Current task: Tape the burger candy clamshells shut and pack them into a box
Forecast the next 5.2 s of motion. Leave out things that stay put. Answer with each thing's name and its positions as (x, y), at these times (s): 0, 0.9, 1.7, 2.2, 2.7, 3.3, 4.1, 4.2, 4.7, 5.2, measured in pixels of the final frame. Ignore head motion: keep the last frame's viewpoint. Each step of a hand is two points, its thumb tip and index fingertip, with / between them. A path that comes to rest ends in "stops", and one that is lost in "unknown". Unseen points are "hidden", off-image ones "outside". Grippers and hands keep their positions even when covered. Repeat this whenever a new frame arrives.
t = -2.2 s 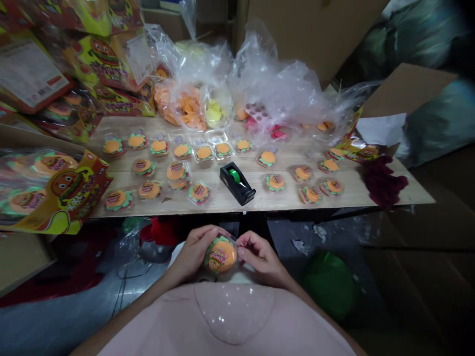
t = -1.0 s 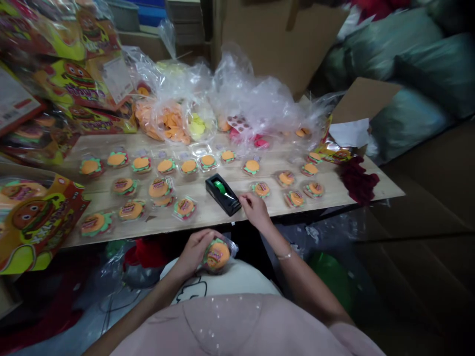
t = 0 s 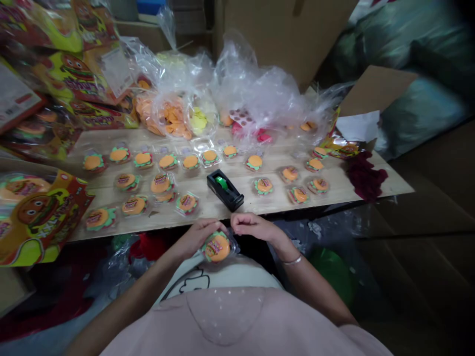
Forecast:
burger candy in clear clamshell: (217, 247) (225, 256) (255, 206) stops
burger candy in clear clamshell: (315, 164) (315, 164) (315, 164) (315, 164) (327, 153) (227, 237) (227, 264) (225, 265) (226, 254) (218, 257)
left hand: (223, 225)/(227, 234) (233, 232)/(234, 242) (236, 229)/(231, 236) (223, 230)/(227, 232) unknown
right hand: (236, 230)/(239, 235) (236, 244)/(236, 249) (313, 192)/(309, 192) unknown

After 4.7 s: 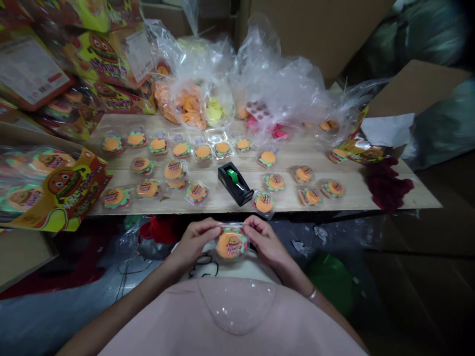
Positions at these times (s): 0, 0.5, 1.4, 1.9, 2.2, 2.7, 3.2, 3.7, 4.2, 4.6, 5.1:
burger candy in clear clamshell: (263, 203) (263, 203) (263, 203) (263, 203) (263, 203) (263, 203) (263, 203) (274, 191) stops
burger candy in clear clamshell: (231, 244) (223, 246) (233, 248) (229, 248) (239, 246) (233, 249) (235, 236) (224, 234) (223, 230) (224, 236) (223, 242)
left hand: (221, 232)/(227, 232) (225, 225)/(230, 228) (226, 239)/(230, 237) (235, 227)/(232, 228) (238, 237)/(236, 234) (230, 230)/(231, 234) (230, 218)/(229, 222) (224, 214)/(225, 221) (225, 209)/(226, 217) (231, 213)/(232, 222) (230, 218)/(231, 227)
right hand: (244, 229)/(245, 233) (235, 228)/(236, 233) (245, 233)/(247, 238) (236, 226)/(238, 231) (248, 228)/(248, 231) (245, 233)/(246, 238) (249, 215)/(246, 220) (243, 187)/(247, 191) (250, 201)/(252, 207) (239, 222)/(244, 227) (238, 226)/(237, 233)

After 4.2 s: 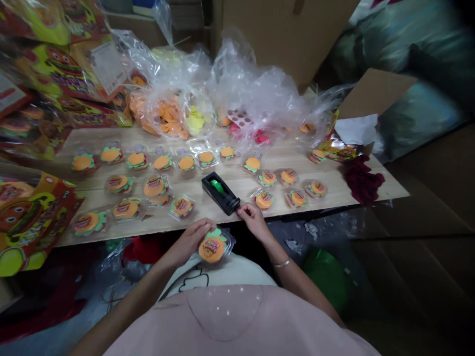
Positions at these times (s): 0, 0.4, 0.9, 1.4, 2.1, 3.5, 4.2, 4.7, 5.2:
burger candy in clear clamshell: (212, 247) (212, 256) (212, 262) (217, 266) (226, 248) (219, 238) (218, 240) (211, 242) (210, 241)
left hand: (212, 226)/(214, 233) (218, 231)/(220, 239) (217, 235)/(219, 244) (224, 237)/(219, 242) (222, 234)/(224, 230) (217, 224)/(218, 228) (215, 226)/(217, 228) (209, 228)/(209, 230) (209, 226)/(210, 226)
right hand: (238, 213)/(241, 219) (226, 239)/(233, 243) (226, 243)/(226, 250) (229, 246)/(226, 244) (237, 233)/(237, 236) (218, 222)/(219, 221) (217, 224)/(218, 221) (210, 227)/(212, 224) (209, 225)/(211, 222)

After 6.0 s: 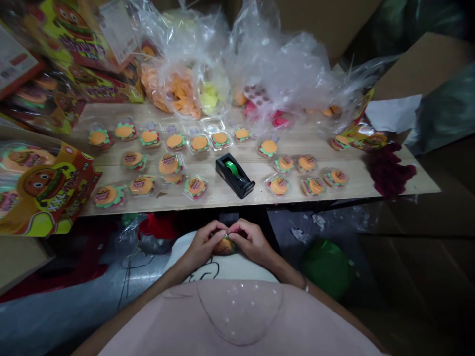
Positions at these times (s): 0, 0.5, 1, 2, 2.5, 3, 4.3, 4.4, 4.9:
burger candy in clear clamshell: (224, 244) (224, 244) (224, 249) (226, 234) (223, 235) (220, 233) (230, 239) stops
left hand: (226, 232)/(228, 235) (228, 229)/(228, 229) (229, 233)/(231, 235) (226, 225)/(219, 226) (228, 232)/(223, 224) (224, 225)/(223, 219) (234, 240)/(228, 228) (233, 242)/(229, 231) (231, 242)/(231, 233)
right hand: (229, 235)/(229, 237) (235, 226)/(234, 231) (236, 238)/(235, 243) (244, 233)/(242, 233) (240, 237)/(233, 228) (233, 247)/(235, 248) (244, 235)/(238, 224) (243, 237)/(237, 225) (241, 245)/(241, 239)

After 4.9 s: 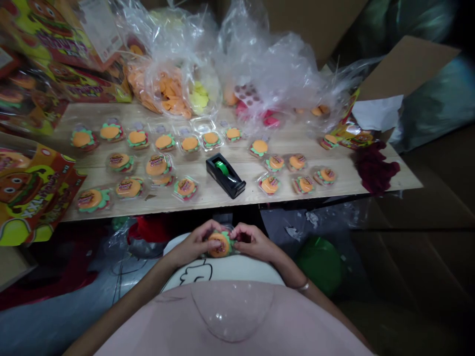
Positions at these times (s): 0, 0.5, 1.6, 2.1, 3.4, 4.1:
burger candy in clear clamshell: (220, 243) (222, 242) (231, 231) (229, 231) (228, 230) (231, 234)
left hand: (221, 244)/(222, 234) (221, 236)/(220, 229) (229, 226)/(232, 214) (221, 220)/(225, 219) (228, 211)/(229, 217) (232, 215)/(232, 221)
right hand: (231, 247)/(232, 240) (234, 248)/(238, 247) (238, 218)/(243, 224) (238, 215)/(244, 218) (251, 216)/(248, 217) (242, 221)/(240, 225)

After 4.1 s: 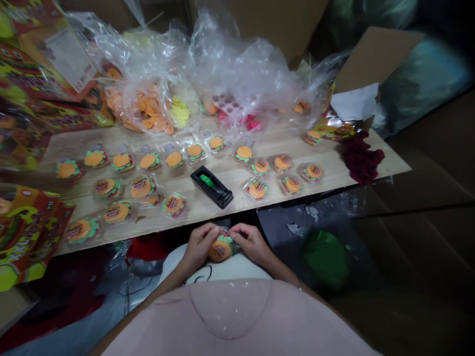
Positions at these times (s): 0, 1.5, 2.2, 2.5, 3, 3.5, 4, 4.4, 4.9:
burger candy in clear clamshell: (220, 247) (226, 245) (222, 241) (231, 233) (229, 252) (237, 229) (237, 226) stops
left hand: (219, 228)/(221, 234) (228, 226)/(226, 231) (225, 229)/(223, 226) (220, 228)/(222, 224) (226, 242)/(229, 238) (234, 216)/(232, 217) (236, 211)/(233, 211) stops
right hand: (230, 233)/(228, 237) (229, 226)/(233, 230) (227, 226)/(230, 230) (244, 221)/(244, 224) (232, 239)/(230, 238) (239, 215)/(240, 217) (239, 209)/(241, 214) (239, 210)/(242, 213) (239, 210)/(239, 211)

